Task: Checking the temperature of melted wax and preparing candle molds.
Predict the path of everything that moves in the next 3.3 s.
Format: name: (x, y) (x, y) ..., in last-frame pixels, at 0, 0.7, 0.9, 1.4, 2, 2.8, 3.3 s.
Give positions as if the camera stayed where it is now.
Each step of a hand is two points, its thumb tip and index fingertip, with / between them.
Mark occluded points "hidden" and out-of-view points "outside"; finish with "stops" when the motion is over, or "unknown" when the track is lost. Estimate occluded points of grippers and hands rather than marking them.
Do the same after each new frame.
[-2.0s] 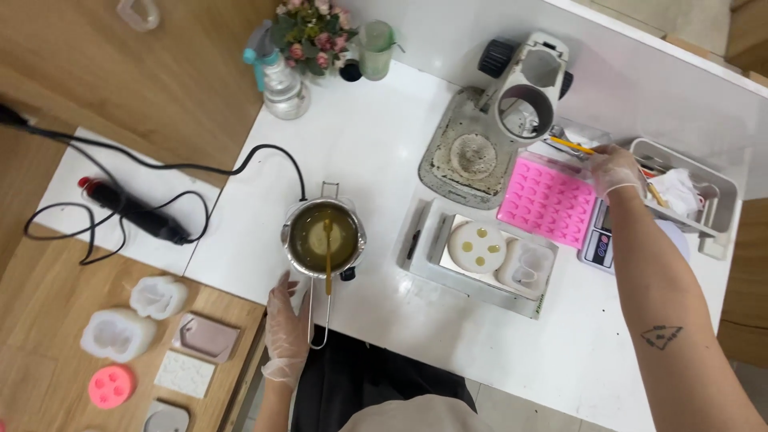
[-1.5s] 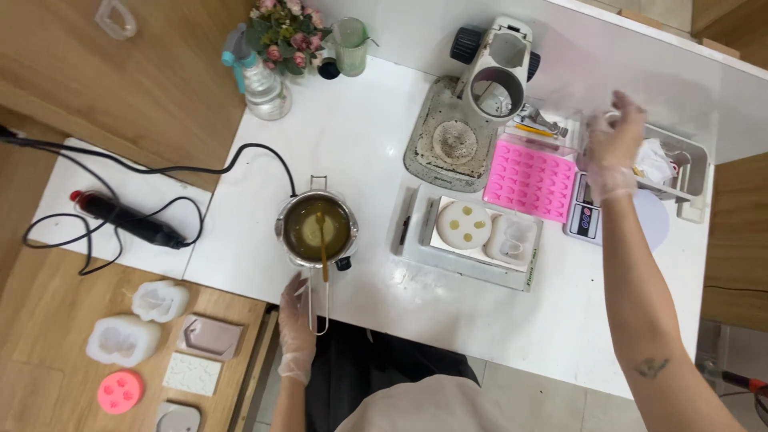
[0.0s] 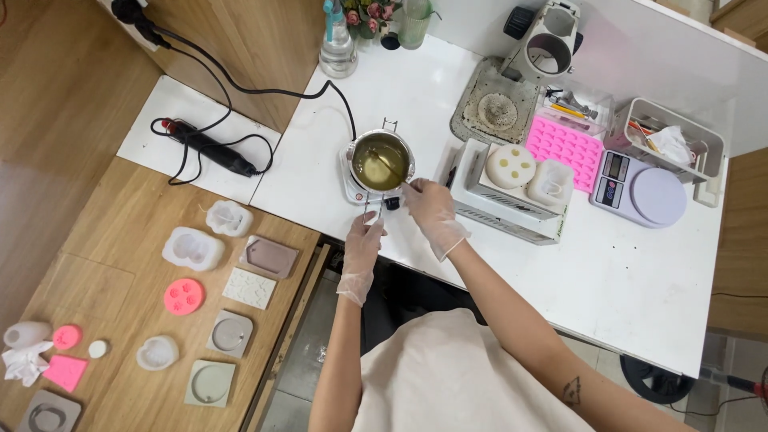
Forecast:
gold stirring spoon: (390, 168) (395, 147) (399, 149) (403, 157) (400, 147) stops
left hand: (380, 220)/(374, 213) (371, 218)/(359, 195) stops
right hand: (403, 188)/(408, 189) (405, 135)/(404, 135) (411, 135)/(410, 136) (415, 136)/(412, 138) (420, 128)/(418, 130) (419, 129)/(416, 131) (430, 129)/(424, 131)

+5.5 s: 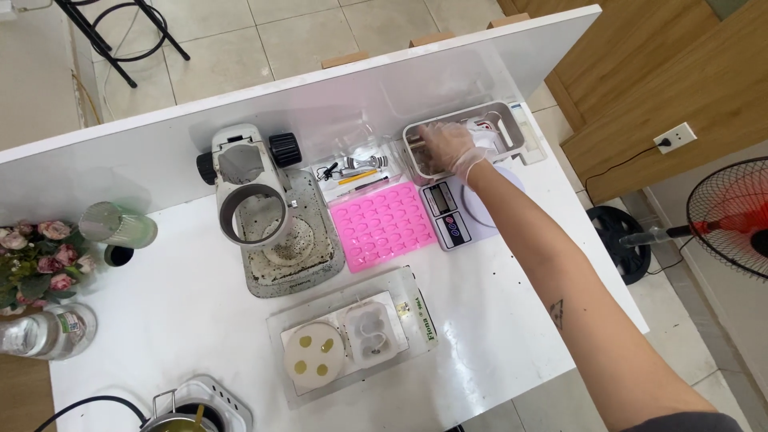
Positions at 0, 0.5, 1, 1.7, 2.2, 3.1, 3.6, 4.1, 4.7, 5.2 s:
red digital probe thermometer: hidden (516, 128) (540, 139) outside outside outside outside outside outside outside
red thermometer probe cover: hidden hidden (561, 195) outside outside outside outside outside outside outside
right hand: (425, 144)/(429, 132) (528, 115)/(524, 120) (563, 194)/(558, 188) outside outside outside outside outside outside outside

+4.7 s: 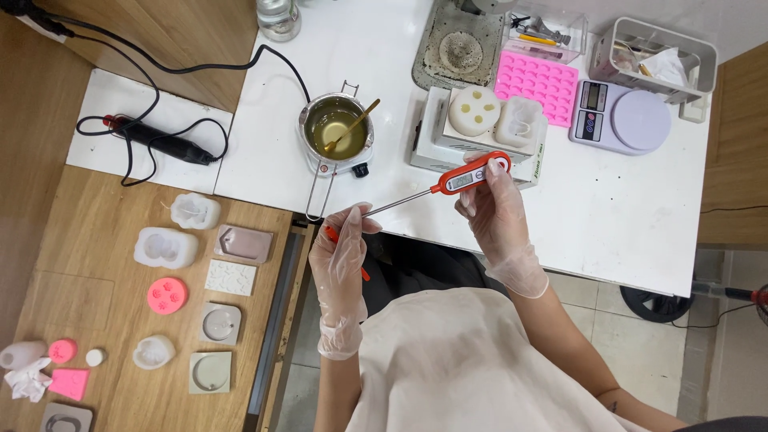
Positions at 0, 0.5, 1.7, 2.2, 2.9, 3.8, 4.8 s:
red digital probe thermometer: (466, 178) (469, 149) (392, 93) (389, 96) (387, 98) (388, 100) (416, 102)
red thermometer probe cover: (338, 242) (291, 260) (259, 248) (264, 240) (263, 247) (264, 253) (269, 256)
left hand: (357, 209)/(367, 208) (286, 220)/(297, 211) (264, 240)/(279, 233) (270, 233)/(283, 226) (270, 240)/(280, 231) (270, 244)/(280, 237) (277, 250)/(287, 241)
right hand: (495, 163)/(466, 155) (502, 136)/(475, 134) (406, 75)/(395, 81) (400, 78)/(390, 85) (399, 79)/(389, 87) (399, 82)/(389, 89) (433, 82)/(423, 88)

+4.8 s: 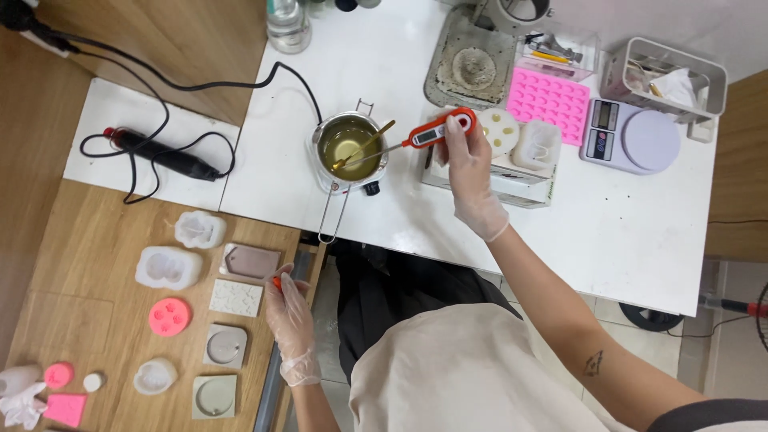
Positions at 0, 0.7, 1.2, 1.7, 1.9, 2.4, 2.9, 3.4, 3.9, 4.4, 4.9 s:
red digital probe thermometer: (433, 132) (609, 150) (601, 153) stops
red thermometer probe cover: (277, 283) (312, 270) stops
left hand: (285, 277)/(295, 266) (319, 268)/(328, 258) (321, 270)/(330, 259) stops
right hand: (453, 113)/(441, 118) (647, 145)/(625, 146) (634, 150)/(613, 147) (637, 148)/(614, 144) (636, 149)/(612, 145) stops

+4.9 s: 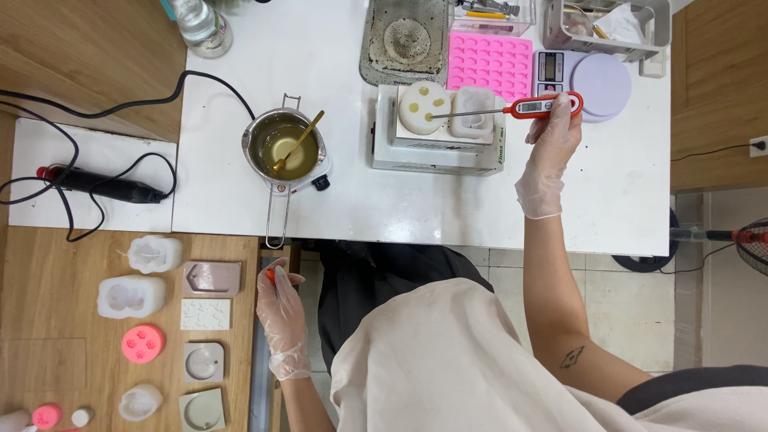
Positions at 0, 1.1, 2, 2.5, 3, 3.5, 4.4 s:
red digital probe thermometer: (536, 106) (563, 92) (391, 148) (401, 146) (394, 158) (372, 179) (356, 189)
red thermometer probe cover: (271, 275) (284, 267) (288, 259) (292, 254) (286, 246) (276, 263) (282, 262)
left hand: (278, 272)/(287, 261) (291, 267)/(299, 257) (287, 259)/(291, 238) (287, 255)/(287, 230) (278, 251)/(275, 224) (290, 251)/(284, 222) (301, 247)/(290, 220)
right hand: (568, 97)/(548, 99) (593, 84)/(571, 83) (405, 132)/(398, 129) (419, 130)/(413, 132) (409, 142)/(403, 138) (375, 165)/(375, 165) (356, 175)/(360, 186)

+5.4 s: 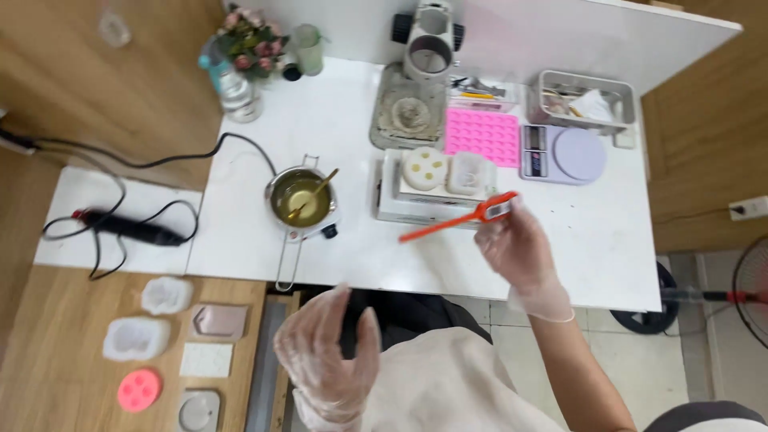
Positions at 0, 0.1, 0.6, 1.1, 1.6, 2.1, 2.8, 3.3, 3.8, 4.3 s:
red digital probe thermometer: (496, 208) (577, 172) (614, 132) (590, 107) (579, 108) hidden hidden hidden hidden hidden
red thermometer probe cover: (437, 227) (507, 158) (569, 116) (544, 106) (529, 108) stops
black handheld mini fan: hidden hidden hidden hidden hidden outside outside outside (311, 305) (435, 260)
left hand: (367, 306)/(343, 285) (341, 297)/(322, 276) (322, 309)/(313, 292) (378, 282)/(367, 259) (377, 279)/(365, 255) (317, 312)/(294, 295) (239, 377)/(210, 369) (240, 386)/(195, 388) (346, 326)/(290, 290) (449, 305)/(390, 255)
right hand: (514, 202)/(503, 203) (599, 170)/(584, 164) (624, 129)/(620, 131) (605, 102)/(594, 102) (614, 85)/(606, 83) (499, 168)/(476, 159) outside outside (316, 334)/(280, 286) (440, 262)/(425, 227)

